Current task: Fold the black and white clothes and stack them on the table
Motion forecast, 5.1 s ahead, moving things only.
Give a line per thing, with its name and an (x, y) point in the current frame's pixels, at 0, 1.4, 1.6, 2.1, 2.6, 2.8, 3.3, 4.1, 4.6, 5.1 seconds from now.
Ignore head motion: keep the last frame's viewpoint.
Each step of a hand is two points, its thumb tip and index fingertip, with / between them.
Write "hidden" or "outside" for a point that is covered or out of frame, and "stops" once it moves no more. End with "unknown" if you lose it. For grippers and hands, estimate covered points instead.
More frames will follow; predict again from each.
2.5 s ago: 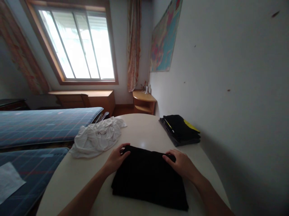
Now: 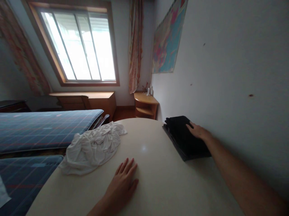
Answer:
white T-shirt: (98, 144) (110, 141) (139, 162) (139, 167) (149, 170) (148, 175) (138, 173) (131, 172) (133, 171) (131, 176)
left hand: (134, 179)/(137, 165) (123, 171)/(131, 158) (143, 205)/(157, 198) (123, 169)/(124, 158) (123, 164)/(122, 170) (127, 177)/(127, 165) (113, 160)/(115, 154) (118, 160)/(115, 156) (137, 178)/(141, 165) (118, 168)/(123, 164)
right hand: (185, 125)/(189, 123) (159, 160)/(157, 151) (154, 176)/(149, 160) (160, 163)/(158, 163) (181, 150)/(178, 146) (176, 152)/(173, 146) (166, 175)/(166, 174) (153, 178)/(151, 173) (156, 171)/(151, 171) (149, 179)/(151, 177)

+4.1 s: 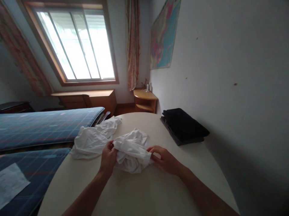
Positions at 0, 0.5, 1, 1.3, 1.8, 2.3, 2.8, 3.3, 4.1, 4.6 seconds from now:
white T-shirt: (132, 152) (133, 151) (132, 155) (135, 153) (133, 153) (139, 180) (139, 173) (140, 166) stops
left hand: (120, 143)/(118, 142) (137, 157)/(140, 147) (121, 149)/(125, 147) (112, 143)/(114, 141) (114, 141)/(117, 145) (120, 154)/(124, 154) (129, 165)/(130, 147) (114, 141)/(112, 134) (102, 139)/(102, 136) (115, 154)/(115, 149)
right hand: (150, 156)/(149, 154) (152, 149)/(148, 151) (148, 159)/(149, 158) (161, 140)/(166, 143) (153, 158)/(151, 153) (175, 143)/(171, 144) (156, 161)/(152, 152) (169, 138)/(168, 130) (174, 136)/(174, 128) (164, 146)/(166, 146)

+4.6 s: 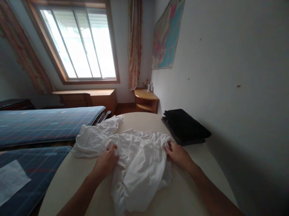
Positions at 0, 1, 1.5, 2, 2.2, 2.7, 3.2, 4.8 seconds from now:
white T-shirt: (140, 166) (135, 147) (138, 144) (135, 145) (134, 149) (136, 153) (142, 150) (140, 147)
left hand: (116, 153)/(116, 148) (105, 136)/(105, 135) (115, 149)/(112, 140) (109, 136)/(109, 136) (108, 135)/(108, 134) (120, 152)/(119, 150) (123, 152)/(121, 142) (119, 149)/(117, 140)
right hand: (165, 146)/(166, 147) (169, 135)/(167, 134) (160, 147)/(161, 145) (166, 135)/(165, 136) (174, 130)/(174, 129) (160, 144)/(159, 137) (161, 144)/(163, 135) (171, 141)/(172, 131)

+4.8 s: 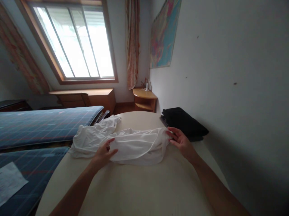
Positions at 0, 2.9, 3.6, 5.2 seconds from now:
white T-shirt: (138, 146) (139, 176) (141, 175) (130, 165)
left hand: (117, 148)/(115, 140) (115, 188)/(121, 186) (113, 138)/(114, 139) (99, 127)/(100, 126)
right hand: (169, 140)/(170, 129) outside (162, 145)/(161, 145) (145, 146)/(147, 138)

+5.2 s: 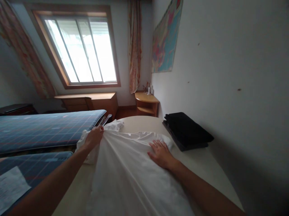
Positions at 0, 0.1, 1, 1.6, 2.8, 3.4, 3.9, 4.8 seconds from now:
white T-shirt: (133, 173) (129, 174) (131, 176) (133, 174) (139, 171) (136, 170) stops
left hand: (102, 132)/(104, 131) (101, 133)/(103, 130) (139, 150)/(139, 139) (143, 152)/(143, 140) (144, 144)/(144, 137) (131, 137)/(128, 132) (143, 141)/(141, 134) (145, 144)/(143, 136)
right hand: (149, 153)/(150, 144) (144, 159)/(145, 148) (152, 157)/(149, 150) (167, 139)/(167, 139) (156, 138)/(158, 136) (149, 148)/(150, 139) (159, 138)/(160, 134) (162, 139)/(156, 129)

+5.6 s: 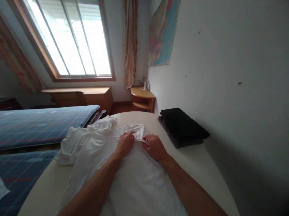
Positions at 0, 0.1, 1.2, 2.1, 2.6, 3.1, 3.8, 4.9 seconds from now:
left hand: (133, 136)/(136, 133) (133, 137)/(135, 133) (135, 140)/(137, 138) (140, 139)/(140, 133) (137, 129)/(136, 128) (140, 128)/(141, 124) (145, 130)/(148, 128) (144, 129)/(142, 127)
right hand: (144, 142)/(143, 141) (143, 142)/(143, 141) (150, 139)/(150, 138) (153, 138)/(152, 137) (149, 139)/(148, 137) (148, 139)/(147, 136) (154, 143)/(156, 145) (159, 170)/(158, 166)

